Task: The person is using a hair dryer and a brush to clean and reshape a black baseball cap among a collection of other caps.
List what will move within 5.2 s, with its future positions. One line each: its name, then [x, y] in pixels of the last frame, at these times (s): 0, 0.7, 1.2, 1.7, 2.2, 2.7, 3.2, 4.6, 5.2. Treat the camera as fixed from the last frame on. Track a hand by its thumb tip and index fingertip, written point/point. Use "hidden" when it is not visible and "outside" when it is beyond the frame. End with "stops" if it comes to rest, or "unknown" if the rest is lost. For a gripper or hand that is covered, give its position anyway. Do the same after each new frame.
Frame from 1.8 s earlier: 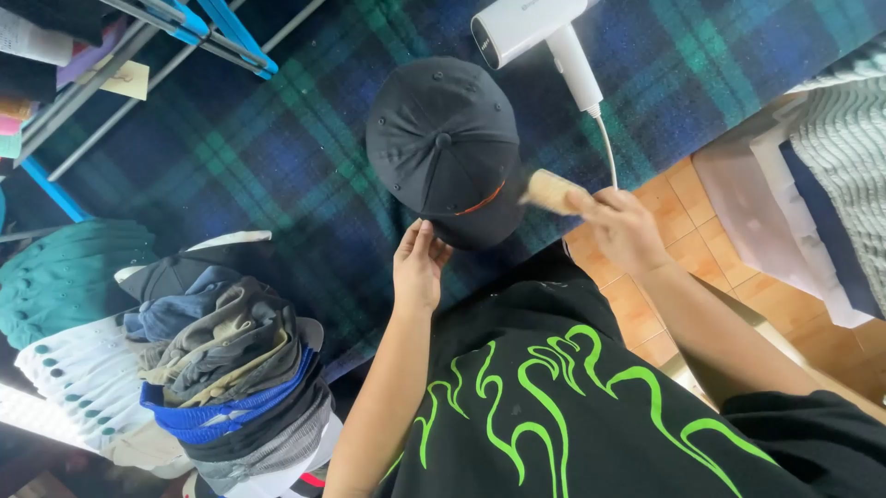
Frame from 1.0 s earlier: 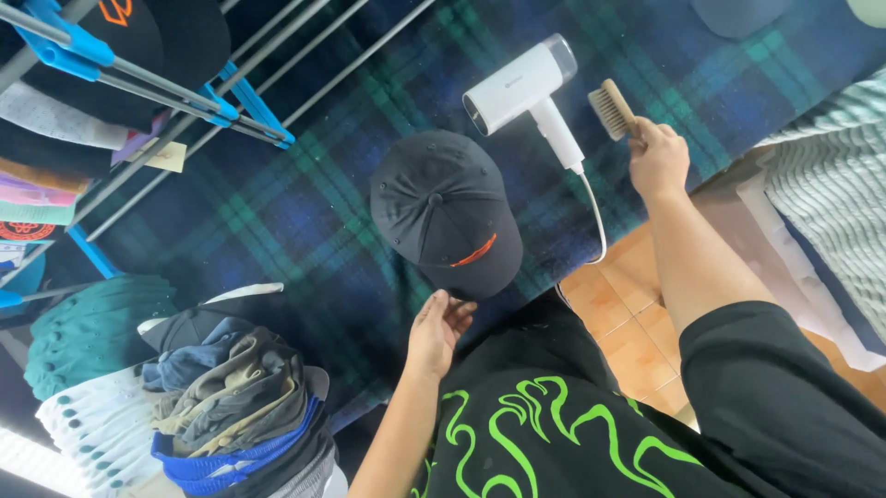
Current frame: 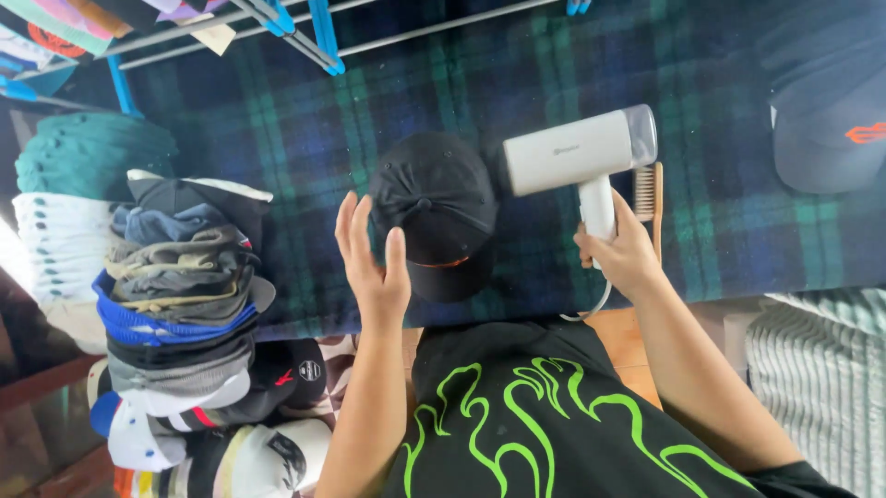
black baseball cap with orange logo: [435, 214] [435, 215] [438, 214] [444, 211] [448, 208] [451, 205] [451, 204] [454, 209] [447, 207]
white hair dryer (handheld steamer): [581, 155] [568, 155] [568, 134] [554, 113] [551, 107] [516, 70] [511, 92] [434, 99] [563, 126]
left hand: [395, 230]/[366, 201] [400, 199]/[392, 177] [403, 201]/[395, 176] [405, 201]/[397, 176] [408, 200]/[399, 177] [406, 202]/[395, 178] [408, 206]/[397, 182] [410, 211]/[385, 186] [409, 210]/[384, 186]
right hand: [578, 236]/[600, 188] [587, 228]/[598, 170] [598, 208]/[601, 148] [589, 184]/[592, 125] [595, 177]/[595, 113] [580, 131]/[564, 54] [579, 168]/[568, 81] [539, 133]/[472, 72] [598, 201]/[608, 135]

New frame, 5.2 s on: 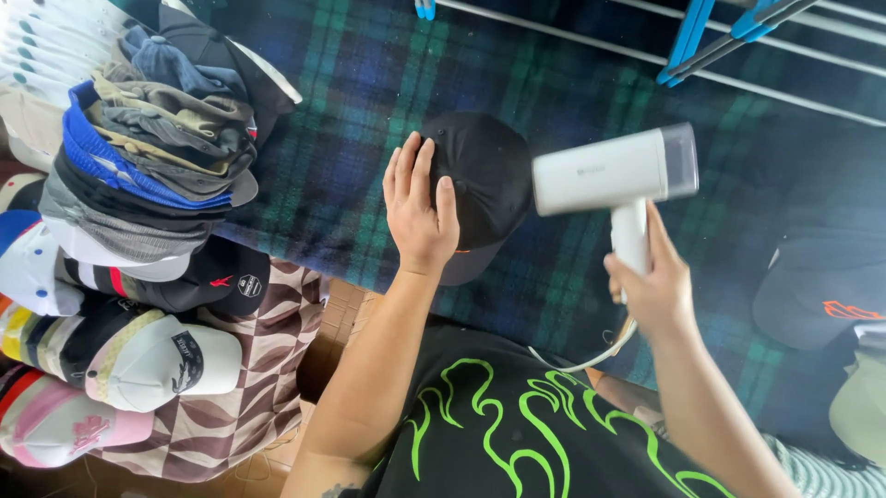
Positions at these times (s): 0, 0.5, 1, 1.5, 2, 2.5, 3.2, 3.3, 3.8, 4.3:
black baseball cap with orange logo: [475, 194] [481, 189] [481, 189] [472, 191] [449, 189] [374, 184] [429, 182] [424, 178] [424, 171] [417, 165]
white hair dryer (handheld steamer): [616, 174] [605, 203] [599, 224] [595, 197] [550, 119] [394, 86] [342, 47] [345, 38] [359, 46] [397, 37]
left hand: [442, 179]/[430, 143] [446, 176]/[434, 141] [447, 176]/[436, 141] [446, 174]/[429, 140] [422, 190]/[390, 157] [388, 161]/[383, 121] [330, 106]/[340, 54] [326, 94]/[353, 62] [328, 65]/[347, 72] [368, 55]/[376, 66]
right hand: [610, 256]/[646, 203] [579, 265]/[594, 244] [553, 284]/[577, 267] [576, 271]/[615, 248] [560, 219]/[577, 164] [391, 216]/[419, 132] [458, 149]/[479, 110] [456, 148]/[479, 108] [448, 149]/[473, 110] [443, 143]/[473, 109]

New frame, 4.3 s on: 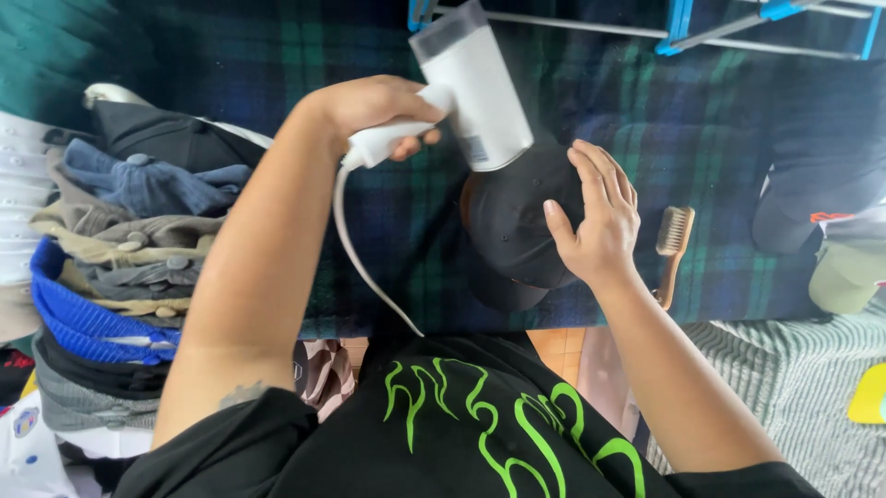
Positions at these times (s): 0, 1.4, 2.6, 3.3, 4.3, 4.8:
black baseball cap with orange logo: [523, 224] [527, 230] [519, 234] [521, 254] [545, 262] [535, 241]
white hair dryer (handheld steamer): [468, 90] [425, 152] [408, 183] [409, 239] [485, 334] [514, 341]
left hand: [438, 117]/[441, 124] [418, 202]/[423, 186] [421, 239]/[412, 218] [440, 290]/[420, 260] [534, 359]/[508, 342] [567, 359]/[545, 345]
right hand: [552, 196]/[573, 153] [554, 196]/[571, 152] [548, 188]/[538, 154] [528, 216]/[512, 193] [528, 229]/[512, 208] [522, 207]/[525, 183]

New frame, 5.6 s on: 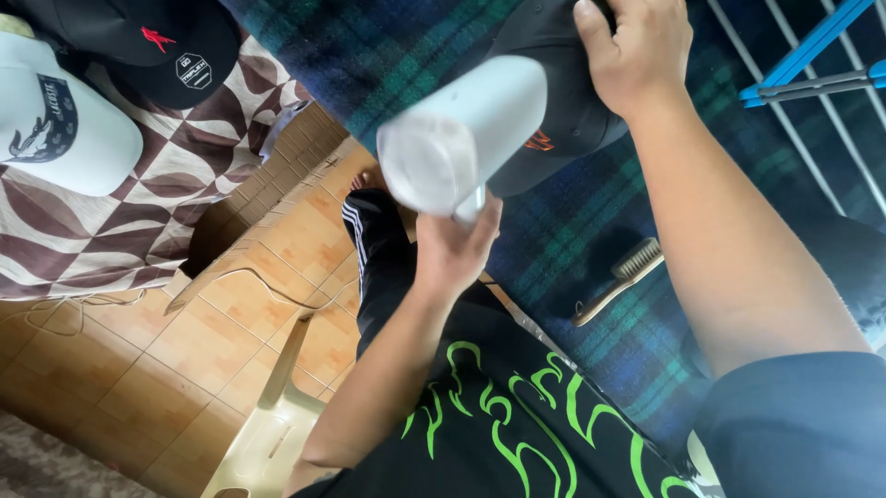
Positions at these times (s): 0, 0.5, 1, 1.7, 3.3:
black baseball cap with orange logo: [561, 97] [541, 81] [540, 84] hidden [540, 98]
white hair dryer (handheld steamer): [461, 136] [540, 206] [543, 222] [558, 222] [432, 110]
left hand: [498, 203]/[494, 207] [497, 235]/[488, 193] [501, 231]/[502, 225] [504, 241]/[513, 228] [433, 175]/[408, 138]
right hand: [588, 8]/outside [599, 3]/[600, 25] [597, 1]/[594, 6] unknown

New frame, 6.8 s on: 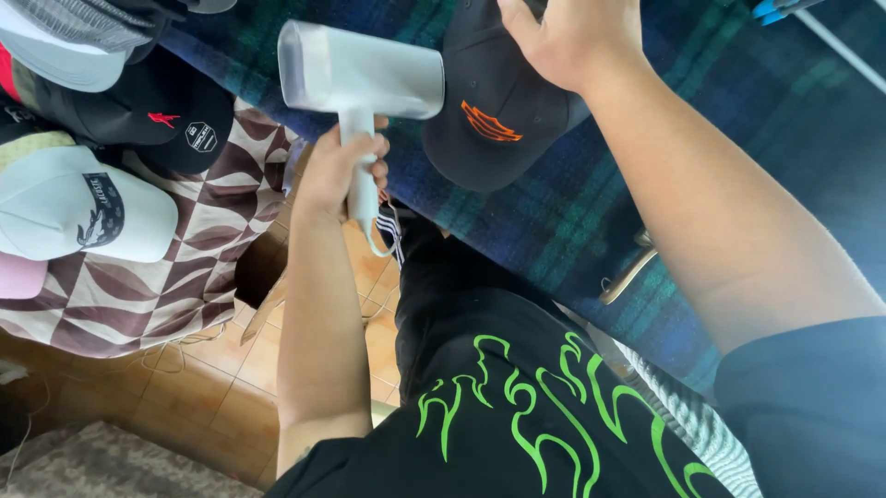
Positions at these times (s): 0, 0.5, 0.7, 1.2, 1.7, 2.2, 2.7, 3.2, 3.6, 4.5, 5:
black baseball cap with orange logo: hidden hidden hidden [520, 66] [520, 66] [520, 66] [520, 66] [520, 66] [518, 72] outside outside
white hair dryer (handheld steamer): [363, 76] [369, 118] [391, 188] [431, 235] [653, 277] [617, 217] [619, 208] [600, 190] [607, 192] [607, 192] [596, 184]
left hand: [381, 143]/[386, 126] [398, 183]/[397, 161] [420, 243]/[416, 223] [455, 292]/[440, 279] [607, 324]/[634, 285] [477, 195]/[493, 172] [401, 127]/[404, 82] [428, 113]/[429, 81] [430, 103]/[433, 81] [506, 80]/[512, 99] [522, 38]/[508, 65]

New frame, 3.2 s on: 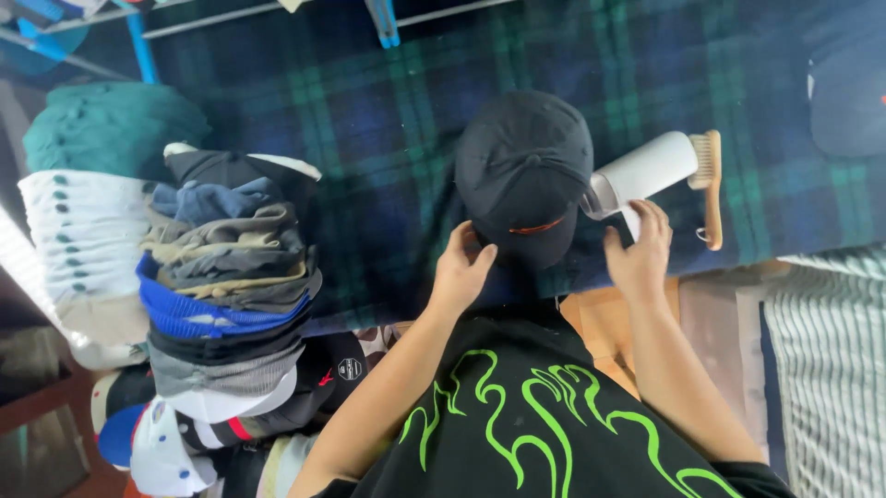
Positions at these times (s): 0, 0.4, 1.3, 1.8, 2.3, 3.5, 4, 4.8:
black baseball cap with orange logo: [523, 177] [529, 177] [542, 104] [503, 110] [478, 121] [561, 66] [582, 74] [610, 79]
white hair dryer (handheld steamer): [638, 177] [644, 174] [644, 174] [631, 176] [633, 165] [649, 208] [685, 204] [687, 224]
left hand: [494, 246]/[472, 223] [497, 245]/[486, 230] [535, 197]/[544, 199] [549, 193]/[540, 198] [523, 196]/[516, 193] [569, 189]/[582, 199] [583, 193]/[599, 211] [563, 204]/[603, 225]
right hand: [607, 230]/[628, 206] [579, 236]/[585, 216] [635, 227]/[628, 217] [629, 220]/[664, 163] [645, 234]/[674, 162] [655, 277]/[658, 273] [693, 274]/[686, 294] [730, 293]/[723, 299]

